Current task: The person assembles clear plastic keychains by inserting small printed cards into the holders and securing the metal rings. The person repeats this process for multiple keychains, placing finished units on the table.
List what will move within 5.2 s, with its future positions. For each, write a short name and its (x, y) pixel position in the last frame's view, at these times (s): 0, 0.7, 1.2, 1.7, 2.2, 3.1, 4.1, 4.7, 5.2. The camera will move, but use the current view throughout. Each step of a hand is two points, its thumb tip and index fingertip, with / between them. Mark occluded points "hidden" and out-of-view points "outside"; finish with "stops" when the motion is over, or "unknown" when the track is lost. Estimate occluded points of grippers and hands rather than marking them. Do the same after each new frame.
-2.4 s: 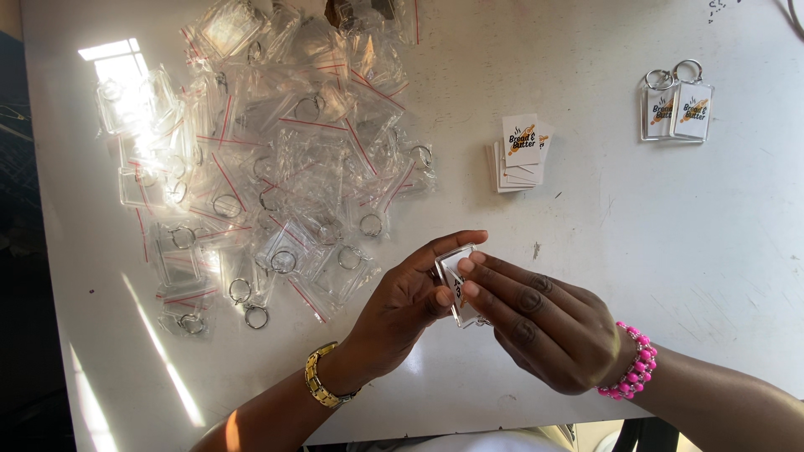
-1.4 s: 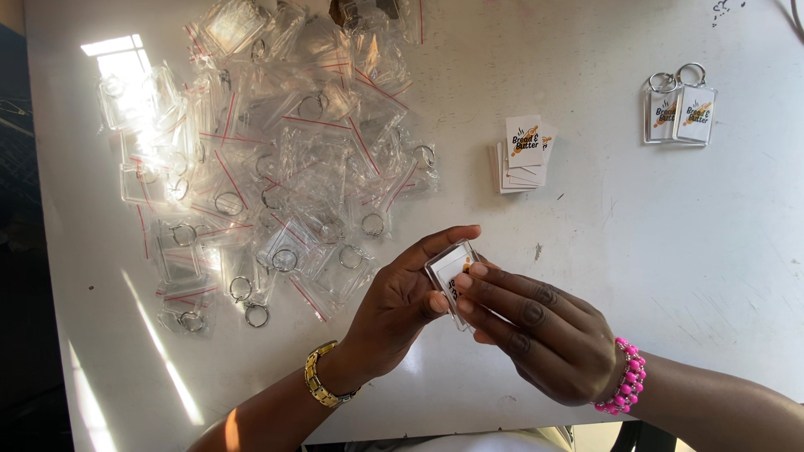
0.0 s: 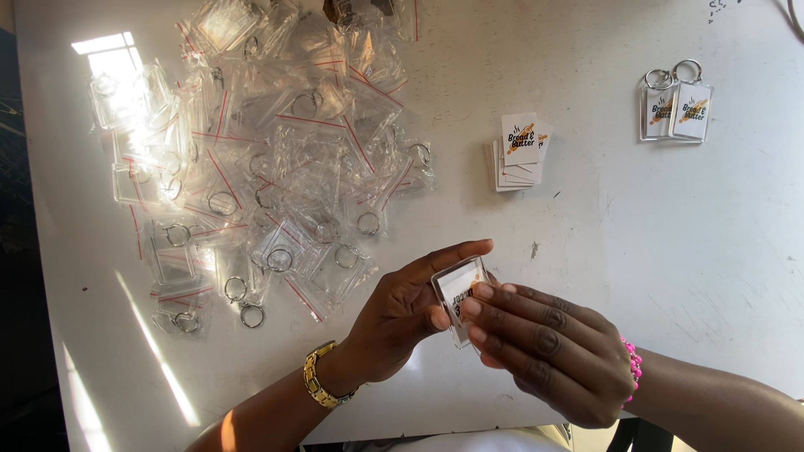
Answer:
clear keychain holder with printed card and ring: (462, 299) (461, 288) (485, 318) (481, 312) (460, 278) (466, 268) (461, 257) (444, 261) (439, 252)
clear plastic keychain cover: hidden hidden (533, 273) (520, 258) (559, 220) (528, 274) (528, 265) hidden hidden
left hand: (441, 318)/(486, 245) (451, 301)/(478, 240) (467, 311)/(517, 262) (463, 298)/(521, 275) (435, 273)/(468, 242) (460, 280)/(459, 258) (443, 257)/(431, 246) (434, 252)/(444, 251) (440, 244)/(436, 252)
right hand: (486, 360)/(473, 329) (475, 335)/(464, 313) (550, 264)/(525, 262) (538, 219)/(524, 223) (574, 213)/(567, 218) (474, 276)/(483, 270) (479, 259)/(477, 253) (527, 222)/(480, 230) (480, 267)/(478, 232)

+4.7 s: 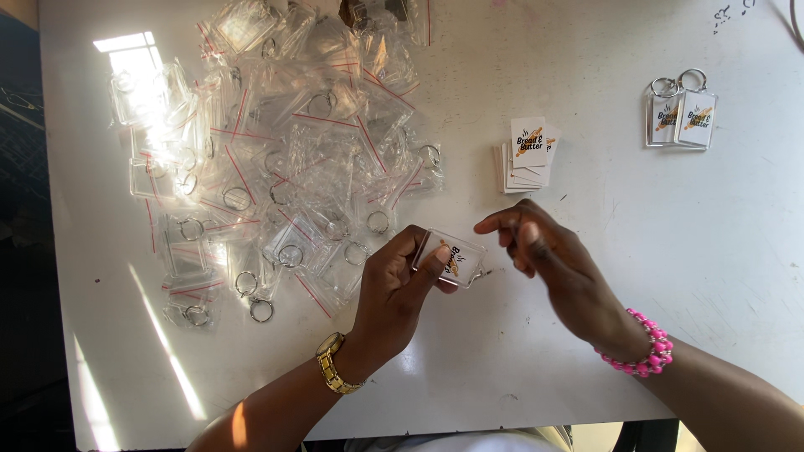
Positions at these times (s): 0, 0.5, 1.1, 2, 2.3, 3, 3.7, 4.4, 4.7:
clear keychain holder with printed card and ring: (448, 259) (445, 250) (447, 252) (457, 257) (460, 261) (465, 266) (468, 263) (464, 272) (473, 279)
clear plastic keychain cover: hidden hidden (497, 266) (461, 260) (463, 263) (466, 268) (473, 262) hidden hidden
left hand: (439, 250)/(449, 250) (445, 242)/(441, 250) (442, 249)/(434, 229) (442, 260)/(453, 230) (448, 263)/(453, 243) (448, 290)/(462, 253) (459, 272)/(468, 261) (444, 265)/(452, 270) (447, 279)/(461, 276)
right hand: (531, 222)/(485, 230) (484, 265)/(483, 231) (486, 264)/(490, 258) (475, 263)/(494, 259) (473, 269)/(495, 265) (473, 268)/(500, 269) (466, 270)/(476, 261) (468, 295)/(480, 277) (471, 282)/(499, 279)

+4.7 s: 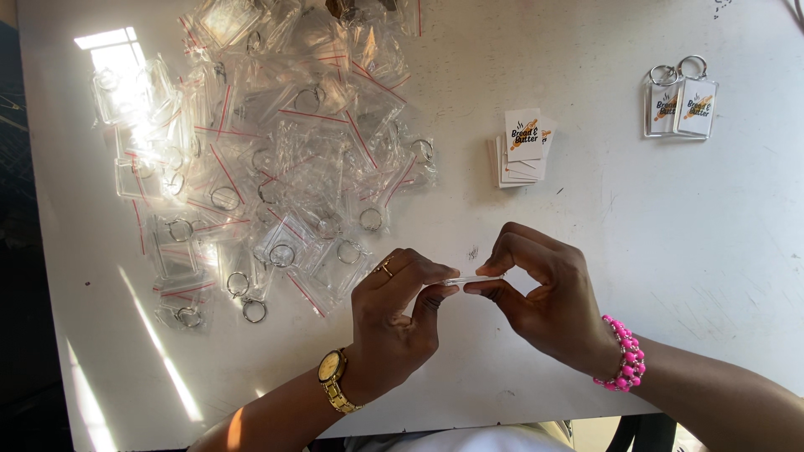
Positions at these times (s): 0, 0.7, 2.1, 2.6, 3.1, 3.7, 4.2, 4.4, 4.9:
clear keychain holder with printed card and ring: (467, 280) (464, 279) (466, 253) (458, 250) (455, 243) (456, 243) (451, 264) (457, 256) (444, 244)
left hand: (441, 280)/(455, 277) (453, 281)/(463, 273) (469, 269)/(474, 261) (459, 269)/(465, 263) (445, 266)/(461, 249) (447, 248)/(449, 244) (436, 265)/(449, 257) (475, 273)/(466, 220) (419, 244)/(461, 215)
right hand: (465, 282)/(493, 280) (459, 287)/(471, 271) (480, 255)/(476, 258) (466, 249)/(471, 264) (471, 243)/(469, 255) (468, 247)/(470, 234) (461, 261)/(474, 250) (467, 255)/(478, 250) (473, 251)/(480, 239)

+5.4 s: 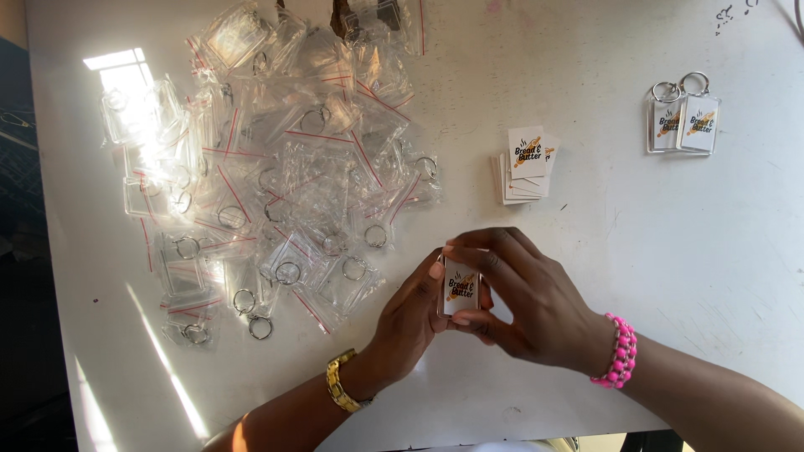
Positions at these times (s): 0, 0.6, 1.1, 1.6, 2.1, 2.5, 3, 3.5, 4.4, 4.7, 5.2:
clear keychain holder with printed card and ring: (461, 285) (454, 304) (451, 275) (451, 263) (441, 250) (458, 248) (472, 262) (443, 255) (470, 262) (534, 326) (538, 324)
left hand: (441, 262)/(485, 255) (439, 271)/(471, 288) (437, 259)/(465, 237) (459, 292)/(437, 236) (428, 249)/(429, 235) (431, 251)/(413, 217) (485, 299)/(484, 267) (436, 260)/(435, 245) (440, 265)/(435, 258) (376, 234)/(389, 227) (352, 232)/(377, 227)
right hand: (456, 316)/(450, 254) (459, 316)/(450, 256) (472, 270)/(465, 238) (471, 273)/(472, 272) (468, 272)/(470, 264) (476, 265)/(476, 274) (486, 276)/(492, 284) (472, 274)/(472, 237) (495, 256)/(515, 276) (557, 303)/(592, 309) (521, 293)/(536, 308)

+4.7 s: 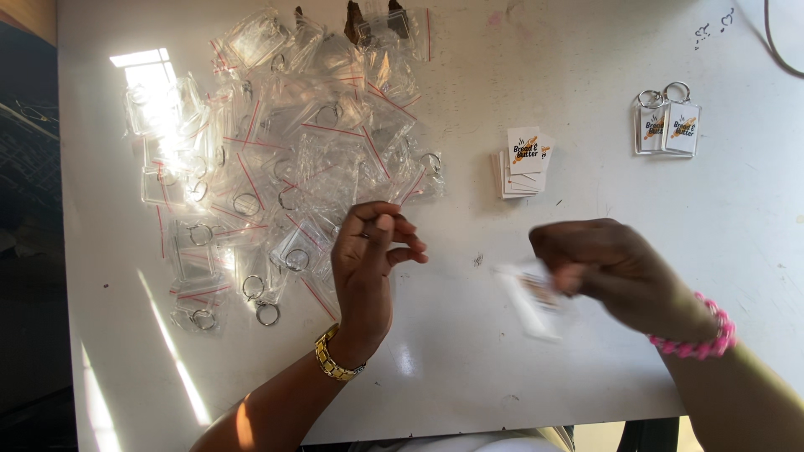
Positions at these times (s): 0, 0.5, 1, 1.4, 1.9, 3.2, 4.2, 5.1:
clear keychain holder with printed card and ring: (533, 299) (536, 300) (492, 294) (490, 275) (472, 261) (451, 256) (474, 283) (484, 248)
left hand: (385, 218)/(396, 213) (363, 216)/(385, 214) (352, 221)/(381, 219) (353, 223)/(383, 221) (357, 225)/(387, 220) (429, 248)/(447, 234) (467, 285)/(477, 277) (464, 263)/(460, 256)
right hand: (554, 274)/(586, 284) (521, 270)/(534, 289) (506, 261)/(517, 276) (523, 256)/(527, 273) (488, 249)/(515, 255) (491, 249)/(477, 253) (474, 280)/(483, 274) (477, 258)/(486, 248)

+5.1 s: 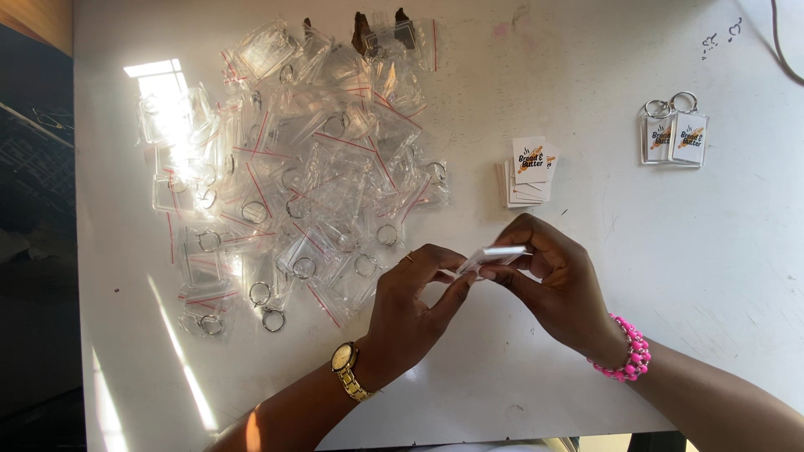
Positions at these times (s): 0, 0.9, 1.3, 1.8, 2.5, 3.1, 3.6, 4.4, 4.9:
clear keychain holder with printed card and ring: (490, 259) (484, 266) (467, 259) (468, 252) (476, 253) (506, 235) (475, 277) (460, 272) (467, 258)
left hand: (469, 274)/(465, 267) (448, 258)/(459, 276) (397, 223)/(400, 215) (416, 238)/(409, 217) (412, 231)/(399, 225) (455, 257)/(467, 252) (457, 263)/(457, 249) (427, 236)/(432, 229) (430, 237)/(451, 226)
right hand: (483, 269)/(492, 259) (494, 251)/(483, 249) (503, 250)/(484, 241) (508, 248)/(479, 233) (497, 259)/(495, 250) (503, 262)/(510, 228) (500, 248)/(447, 270) (480, 279)/(467, 268) (489, 272)/(479, 253)

